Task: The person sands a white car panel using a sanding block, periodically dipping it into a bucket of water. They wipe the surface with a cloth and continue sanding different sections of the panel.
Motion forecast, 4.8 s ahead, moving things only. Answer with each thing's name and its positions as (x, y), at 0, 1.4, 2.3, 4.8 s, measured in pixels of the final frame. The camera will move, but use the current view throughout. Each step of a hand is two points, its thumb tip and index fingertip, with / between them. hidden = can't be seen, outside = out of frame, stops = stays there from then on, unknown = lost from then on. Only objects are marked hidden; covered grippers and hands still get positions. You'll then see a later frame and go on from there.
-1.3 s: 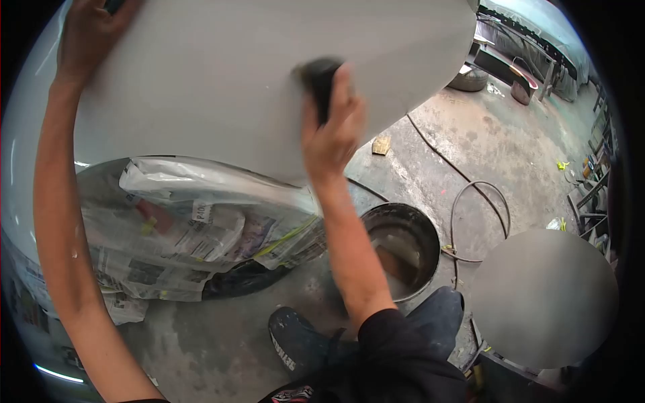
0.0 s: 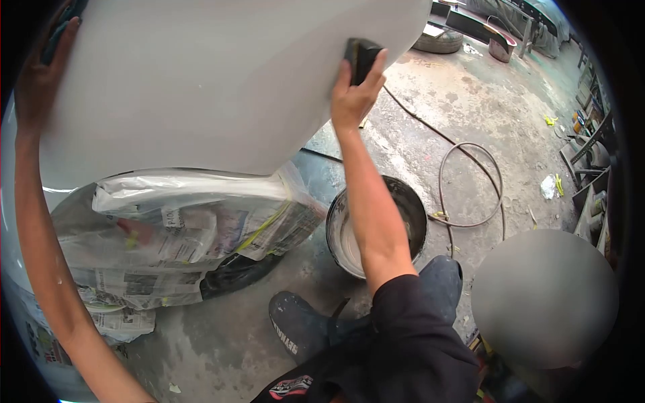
black sanding block: (362, 58) (398, 3) (342, 56) hidden
blue cloth: (63, 25) (59, 36) (49, 46) hidden
right hand: (343, 63)/(386, 51) (379, 4)/outside (328, 62)/(367, 38) unknown

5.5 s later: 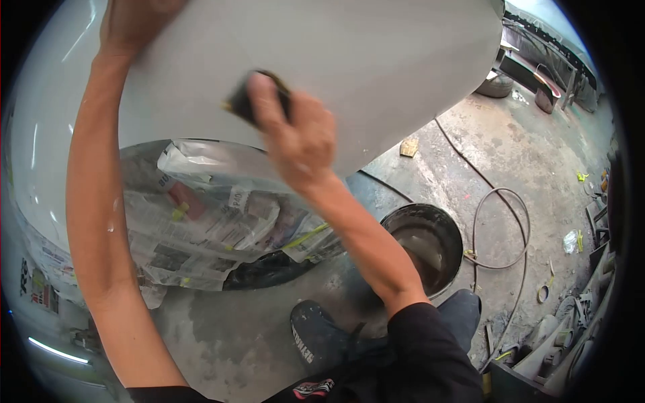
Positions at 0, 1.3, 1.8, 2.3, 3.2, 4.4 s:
black sanding block: (256, 99) (305, 112) (329, 102) (343, 142) (358, 154) (424, 111)
right hand: (292, 123)/(283, 87) (323, 130)/(330, 107) (332, 128)/(353, 101) (336, 147)/(350, 127) (345, 148)/(356, 133) (406, 114)/(441, 115)

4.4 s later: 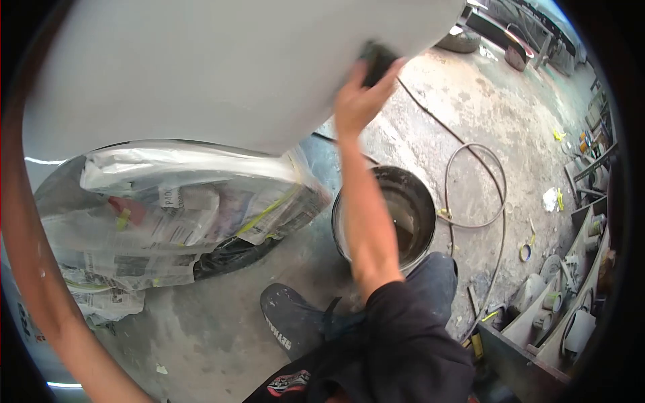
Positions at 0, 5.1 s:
black sanding block: (376, 62) outside
right hand: (352, 67)/(397, 66) (326, 7)/outside

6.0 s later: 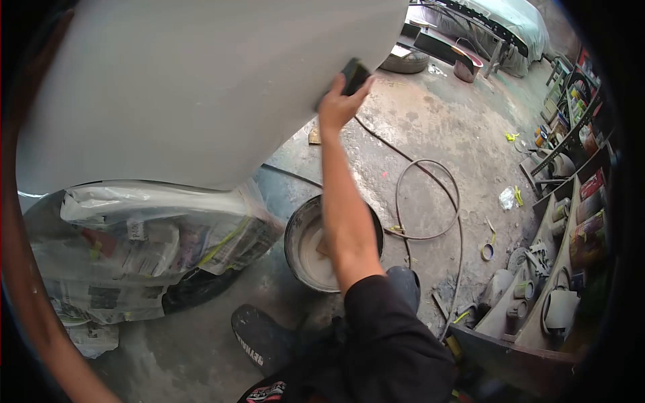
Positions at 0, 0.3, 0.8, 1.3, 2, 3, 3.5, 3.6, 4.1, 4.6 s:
black sanding block: (353, 78) (300, 109) (341, 49) (327, 81) (328, 112) hidden hidden hidden (313, 200) (347, 210)
blue cloth: hidden hidden hidden hidden hidden hidden hidden hidden (45, 77) (315, 50)
right hand: (340, 73)/(374, 77) (285, 116)/(321, 99) (322, 57)/(361, 40) (308, 83)/(347, 74) (320, 107)/(347, 111) unknown

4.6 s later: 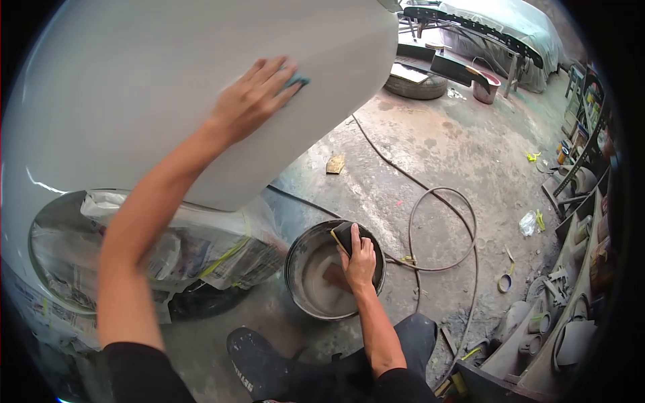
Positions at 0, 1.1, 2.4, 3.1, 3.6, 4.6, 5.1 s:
black sanding block: (345, 237) (341, 265) (327, 265) (333, 278) (337, 272) (331, 279) (325, 260)
blue cloth: (292, 81) (311, 288) (310, 286) (310, 280) (320, 264) (310, 285) (293, 273)
left hand: (273, 96)/(295, 82) (314, 291)/(314, 284) (318, 285)/(312, 282) (317, 280)/(311, 278) (326, 265)/(320, 260) (318, 285)/(313, 280) (299, 279)/(288, 259)
right hand: (339, 249)/(355, 224) (332, 269)/(350, 251) (334, 273)/(322, 257) (326, 285)/(322, 283) (332, 280)/(327, 269) (330, 291)/(321, 285) (333, 266)/(308, 260)

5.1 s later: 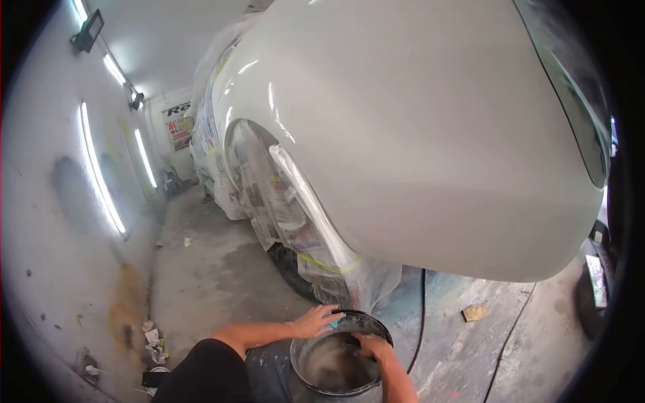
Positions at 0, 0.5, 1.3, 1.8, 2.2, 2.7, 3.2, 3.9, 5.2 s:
black sanding block: (359, 348) (354, 334) (315, 346) (368, 253) (365, 232) (355, 234) (337, 204) (359, 243) (339, 227)
blue cloth: (332, 322) (337, 320) (341, 315) stops
left hand: (329, 329)/(342, 313) (331, 329)/(343, 308) (331, 320)/(347, 303) (335, 318)/(343, 304) stops
right hand: (354, 356)/(355, 334) (351, 347)/(353, 325) (315, 358)/(313, 333) (372, 264)/(360, 249) (376, 237)/(353, 224) (361, 244)/(344, 236) (344, 217)/(328, 204) (363, 246)/(352, 238) (342, 237)/(328, 227)

